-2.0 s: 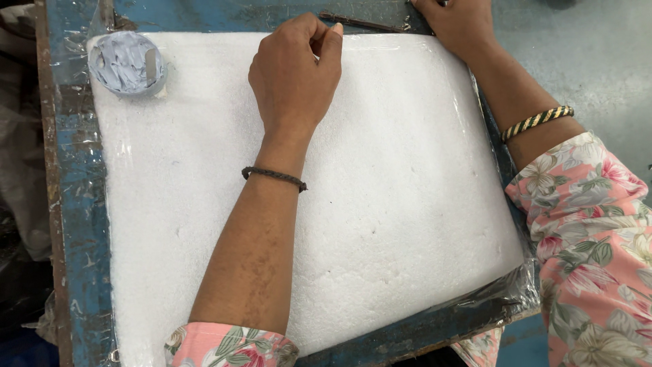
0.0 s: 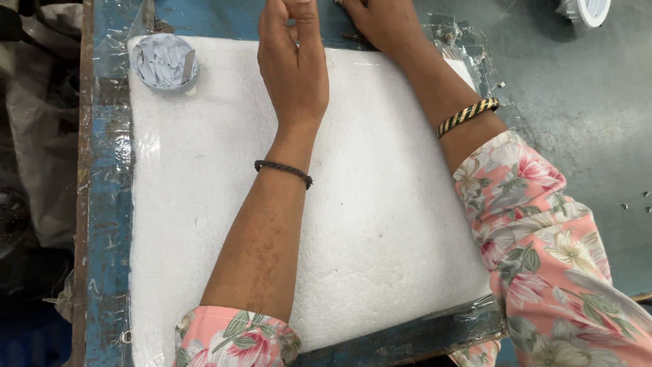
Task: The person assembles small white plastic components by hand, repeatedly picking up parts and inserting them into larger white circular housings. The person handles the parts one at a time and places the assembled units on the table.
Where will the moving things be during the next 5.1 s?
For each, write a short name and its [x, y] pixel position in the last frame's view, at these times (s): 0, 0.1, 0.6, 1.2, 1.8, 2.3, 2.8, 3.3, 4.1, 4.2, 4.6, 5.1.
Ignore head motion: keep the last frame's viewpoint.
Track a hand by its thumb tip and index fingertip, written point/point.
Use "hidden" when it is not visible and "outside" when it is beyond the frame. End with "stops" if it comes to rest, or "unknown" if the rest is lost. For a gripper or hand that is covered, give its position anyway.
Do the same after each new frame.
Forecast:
left hand: [303, 8]/[311, 27] [305, 3]/[312, 32] [328, 20]/[308, 10] [296, 26]/[295, 21] outside/[309, 7] outside/[328, 2] outside outside outside outside outside outside
right hand: outside/[356, 4] outside/[356, 5] outside [387, 2]/[377, 9] outside/[368, 2] [372, 5]/[368, 3] outside outside outside outside outside outside

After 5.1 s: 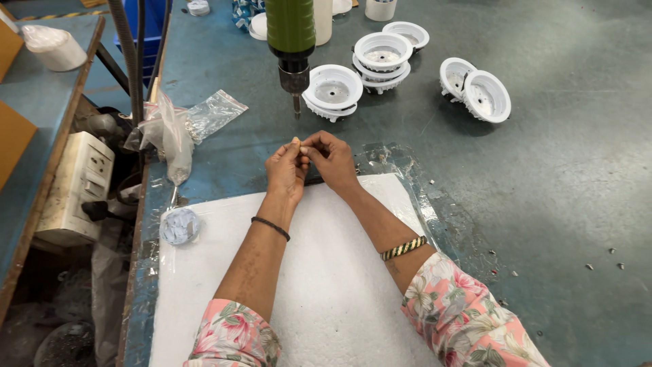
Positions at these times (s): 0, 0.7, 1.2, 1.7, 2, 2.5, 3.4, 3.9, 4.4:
left hand: [296, 139]/[299, 144] [292, 139]/[299, 143] [299, 140]/[305, 143] [304, 140]/[304, 142] [298, 140]/[300, 142] [295, 135]/[301, 147] [309, 149]/[306, 153] [285, 138]/[292, 138] [291, 135]/[298, 140]
right hand: [303, 149]/[304, 147] [304, 146]/[305, 145] [308, 141]/[309, 142] [310, 139]/[312, 141] [307, 140]/[308, 143] [313, 134]/[311, 150] [308, 136]/[312, 140] [301, 147]/[305, 143] [300, 147]/[302, 143]

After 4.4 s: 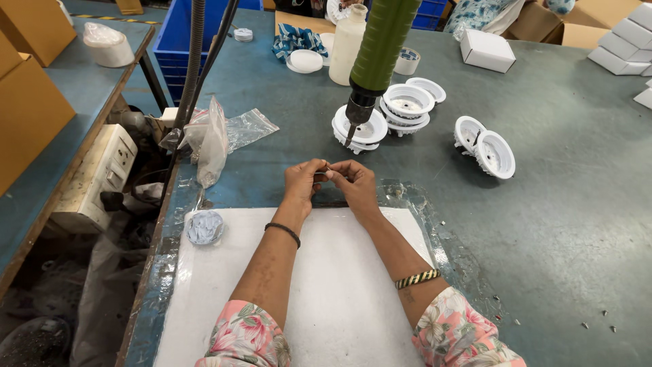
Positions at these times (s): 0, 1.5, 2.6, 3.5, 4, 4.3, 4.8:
left hand: [321, 161]/[326, 166] [325, 166]/[327, 171] [315, 174]/[316, 176] [314, 174]/[318, 176] [322, 170]/[321, 172] [321, 166]/[318, 168] [306, 167]/[316, 172]

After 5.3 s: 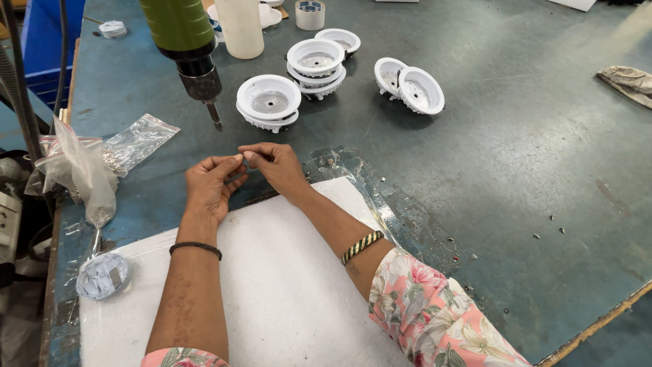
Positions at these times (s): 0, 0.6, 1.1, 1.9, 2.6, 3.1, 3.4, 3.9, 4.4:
right hand: [246, 156]/[240, 150] [247, 155]/[245, 149] [241, 161]/[242, 158] [239, 163]/[242, 163] [237, 164]/[240, 163] [238, 164]/[242, 164] [239, 167]/[243, 165] [242, 163]/[241, 160] [244, 158]/[244, 157]

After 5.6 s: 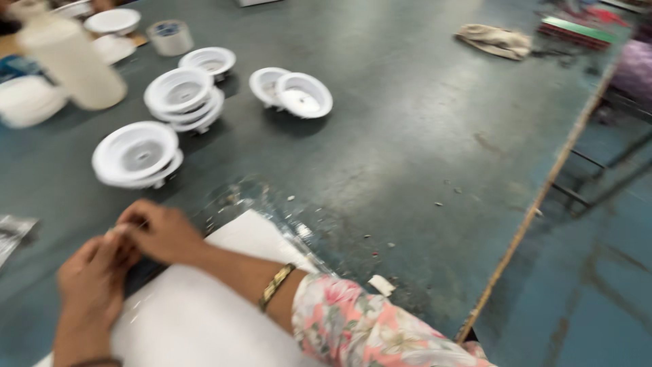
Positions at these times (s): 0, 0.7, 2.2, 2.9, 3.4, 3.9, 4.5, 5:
left hand: [113, 240]/[122, 243] [132, 315]/[129, 317] [99, 315]/[126, 319] [106, 314]/[129, 320] [106, 315]/[128, 319] [109, 315]/[130, 321] [114, 311]/[138, 322] [122, 309]/[140, 324]
right hand: [119, 228]/[128, 221] [118, 231]/[126, 228] [129, 326]/[131, 319] [127, 326]/[129, 319] [129, 328]/[131, 319] [131, 327]/[134, 318] [135, 328]/[138, 321] [140, 322]/[142, 319]

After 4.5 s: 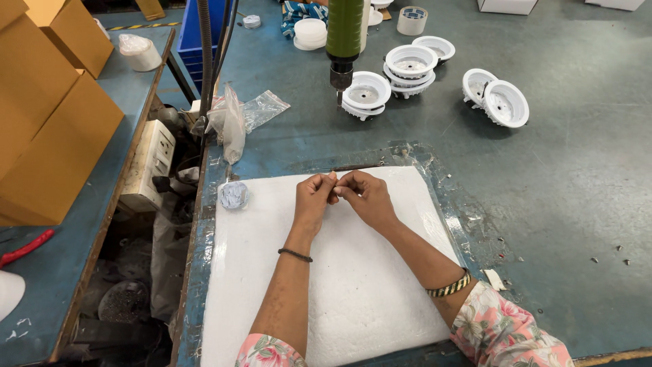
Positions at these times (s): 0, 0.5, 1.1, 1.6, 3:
right hand: [337, 189]/[339, 187] [340, 188]/[341, 187] [341, 190]/[343, 190] [344, 181]/[343, 179] [348, 177]/[348, 182]

